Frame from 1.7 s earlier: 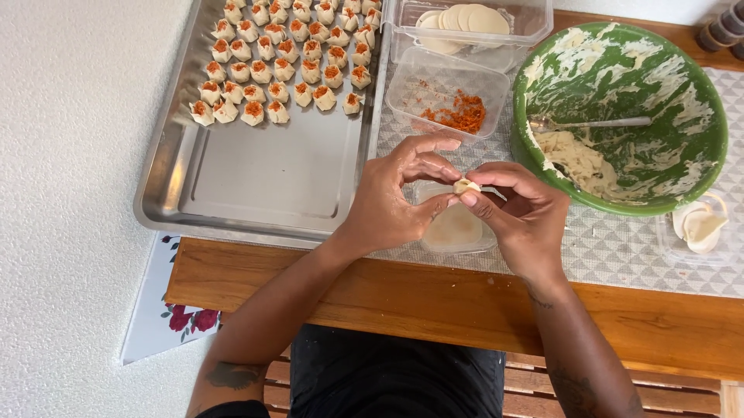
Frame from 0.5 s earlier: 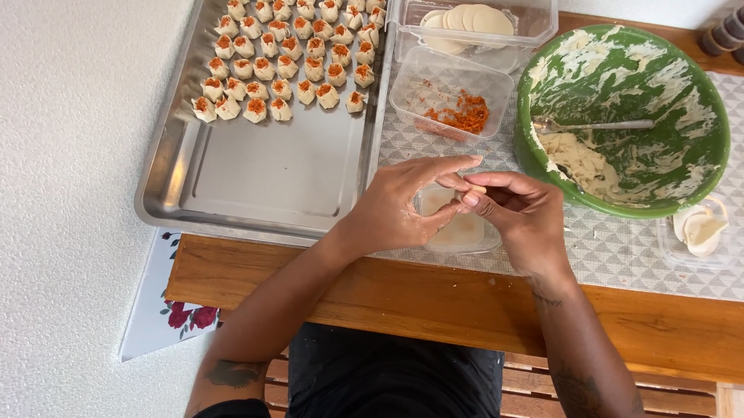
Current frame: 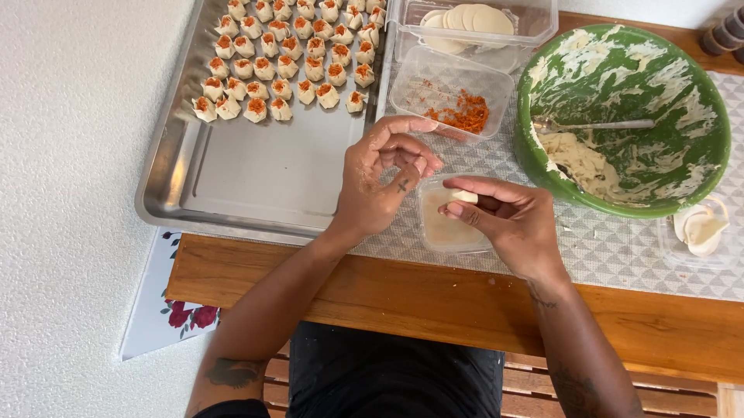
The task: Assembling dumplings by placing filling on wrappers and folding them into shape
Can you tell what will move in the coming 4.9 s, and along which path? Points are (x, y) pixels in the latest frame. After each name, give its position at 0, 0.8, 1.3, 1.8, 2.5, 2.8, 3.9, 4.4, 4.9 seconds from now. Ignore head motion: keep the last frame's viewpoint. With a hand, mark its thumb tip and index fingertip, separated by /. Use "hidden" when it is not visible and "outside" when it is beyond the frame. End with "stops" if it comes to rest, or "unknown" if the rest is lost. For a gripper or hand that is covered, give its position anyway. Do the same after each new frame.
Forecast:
open-topped dumpling: (463, 197) (461, 202) (461, 206) (464, 189) (449, 143) (439, 155) (435, 162) (438, 168) (439, 167)
left hand: (425, 162)/(432, 124) (431, 167)/(442, 133) (430, 172)/(444, 141) (463, 212)/(463, 183) (475, 152)/(465, 140) (472, 157)/(453, 158) (474, 168)/(442, 178) (460, 175)/(435, 183) (458, 177)/(438, 180)
right hand: (449, 208)/(457, 179) (442, 221)/(450, 186) (445, 217)/(450, 197) (454, 196)/(452, 178) (471, 138)/(482, 111) (470, 153)/(469, 142) (464, 174)/(458, 167) (455, 167)/(450, 172) (456, 163)/(448, 168)

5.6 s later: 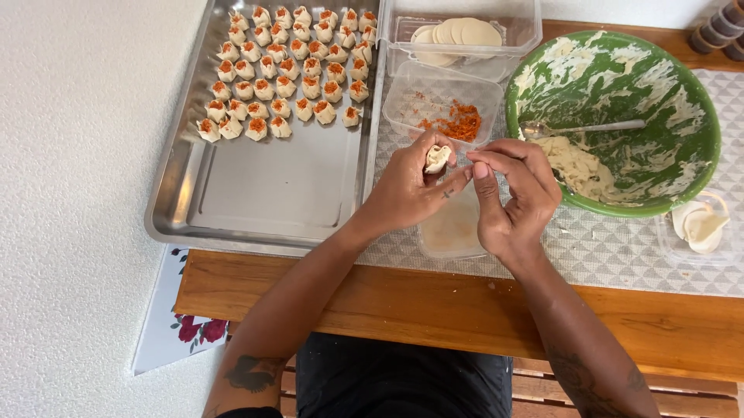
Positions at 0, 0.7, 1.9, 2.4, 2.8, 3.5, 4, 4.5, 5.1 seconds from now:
open-topped dumpling: (436, 158) (432, 159) (399, 135) (386, 127) (389, 130) (388, 132) (419, 157) (423, 160) (423, 162)
clear plastic tub of grated carrot: (443, 104) (443, 104) (443, 104) (431, 123) stops
left hand: (472, 176)/(457, 164) (475, 163)/(474, 149) (416, 131)/(409, 141) (404, 120)/(400, 127) (410, 123)/(403, 130) (410, 128)/(403, 135) (450, 156)/(425, 151) (443, 163)/(423, 154) (436, 165)/(424, 155)
right hand: (483, 156)/(474, 152) (499, 151)/(490, 145) (496, 143)/(498, 143) (447, 157)/(445, 145) (425, 140)/(424, 133) (432, 127)/(427, 127) (443, 136)/(446, 127) (433, 151)/(428, 142) (430, 156)/(424, 150)

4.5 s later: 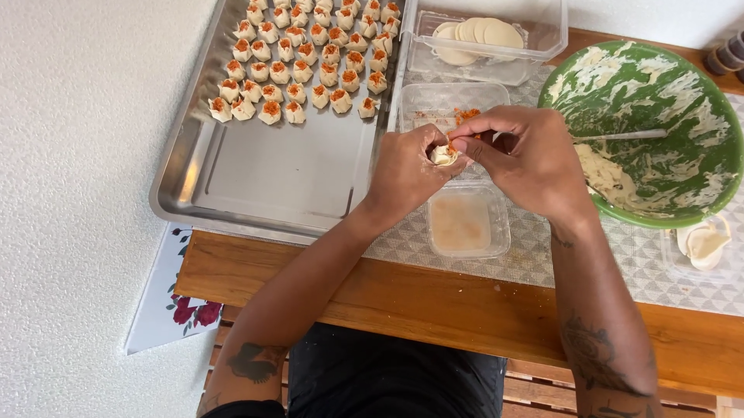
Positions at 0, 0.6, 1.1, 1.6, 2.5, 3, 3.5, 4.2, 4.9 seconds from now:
open-topped dumpling: (443, 154) (442, 157) (444, 156) (445, 154) (469, 145) (456, 138) (465, 146) (464, 146) (470, 157)
left hand: (464, 159)/(444, 148) (456, 161)/(444, 150) (462, 162)/(445, 149) (471, 160)/(451, 149) (484, 168)/(482, 134) (478, 152)/(442, 150) (485, 161)/(453, 152) (485, 161)/(451, 157) (484, 174)/(472, 152)
right hand: (458, 145)/(454, 135) (454, 150)/(449, 144) (460, 145)/(448, 139) (471, 120)/(471, 109) (609, 141)/(561, 152) (591, 143)/(540, 170) (592, 145)/(539, 169) (605, 158)/(556, 167) (492, 176)/(487, 154)

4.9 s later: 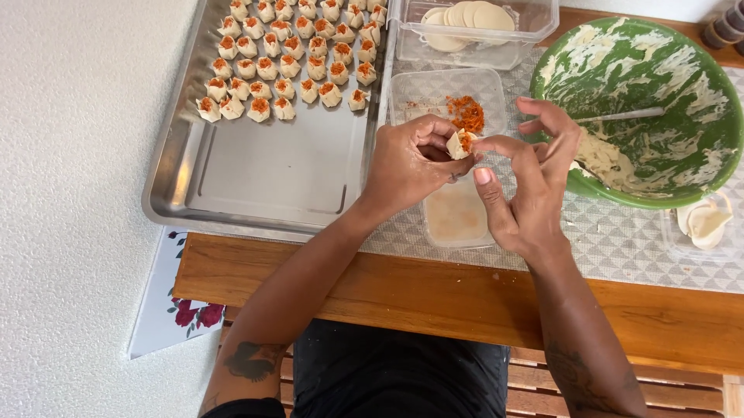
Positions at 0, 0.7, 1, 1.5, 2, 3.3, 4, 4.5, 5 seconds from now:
open-topped dumpling: (460, 144) (461, 148) (461, 149) (482, 142) (485, 164) (464, 187) (455, 202) (453, 188) (460, 175)
left hand: (475, 161)/(462, 139) (475, 164)/(464, 143) (475, 160)/(455, 141) (469, 147)/(471, 130) (472, 165)/(471, 128) (451, 191)/(466, 147) (474, 241)/(468, 211) (487, 226)/(465, 214) (499, 201)/(482, 189)
right hand: (482, 163)/(476, 141) (494, 168)/(475, 143) (452, 166)/(480, 128) (483, 150)/(500, 122) (479, 172)/(488, 141) (455, 198)/(455, 180) (459, 209)/(450, 168) (485, 190)/(485, 143) (487, 169)/(501, 159)

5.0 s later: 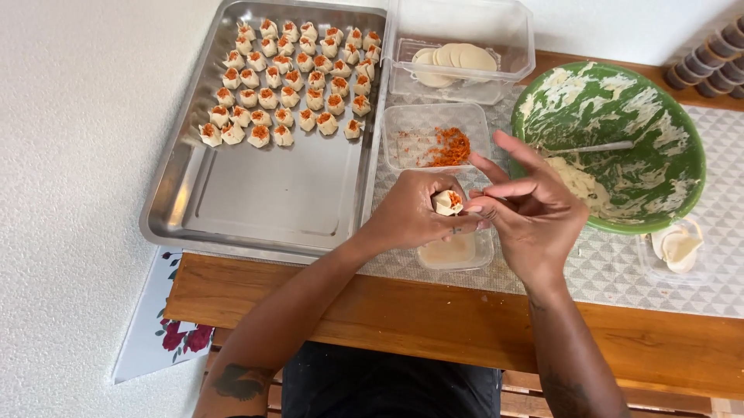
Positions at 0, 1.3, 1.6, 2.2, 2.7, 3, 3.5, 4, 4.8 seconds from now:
open-topped dumpling: (448, 202) (444, 199) (442, 196) (440, 197) (439, 194) (438, 192) (434, 192) (433, 192) (411, 165)
left hand: (483, 226)/(468, 215) (474, 218)/(461, 215) (473, 207)/(465, 205) (474, 204)/(459, 202) (474, 205)/(462, 203) (470, 197)/(463, 202) (469, 189)/(462, 198) (467, 195)/(458, 197) (442, 161)/(436, 175)
right hand: (471, 197)/(484, 187) (452, 192)/(458, 195) (471, 202)/(452, 196) (466, 222)/(447, 198) (477, 221)/(450, 198) (479, 233)/(454, 199) (479, 230)/(456, 194) (463, 231)/(443, 195) (491, 152)/(473, 152)

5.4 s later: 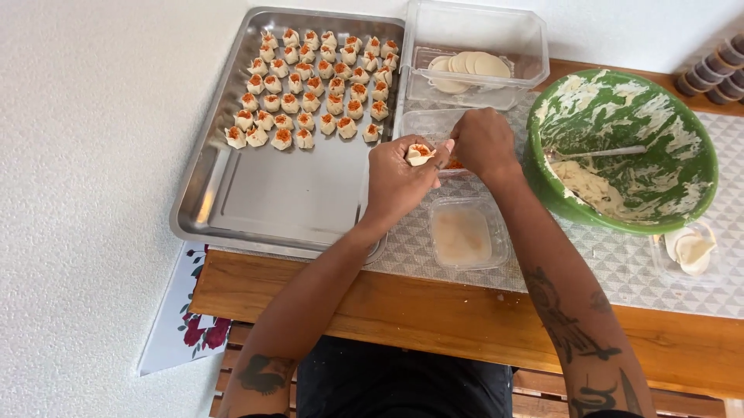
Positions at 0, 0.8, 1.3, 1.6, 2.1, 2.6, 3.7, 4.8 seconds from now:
open-topped dumpling: (420, 154) (432, 162) (438, 168) (436, 167) (435, 167) (436, 164) (436, 169) (476, 155)
left hand: (449, 147)/(443, 165) (461, 165)/(447, 171) (472, 170)/(457, 175) (469, 169)/(454, 174) (461, 171)/(454, 173) (456, 170)/(454, 174) (469, 175)/(451, 163) (467, 171)/(467, 147)
right hand: (462, 142)/(456, 140) (472, 118)/(467, 119) (449, 151)/(440, 150) (451, 155)/(443, 151) (451, 157)/(439, 151) (451, 149)/(442, 154) (455, 188)/(446, 157) (475, 181)/(466, 136)

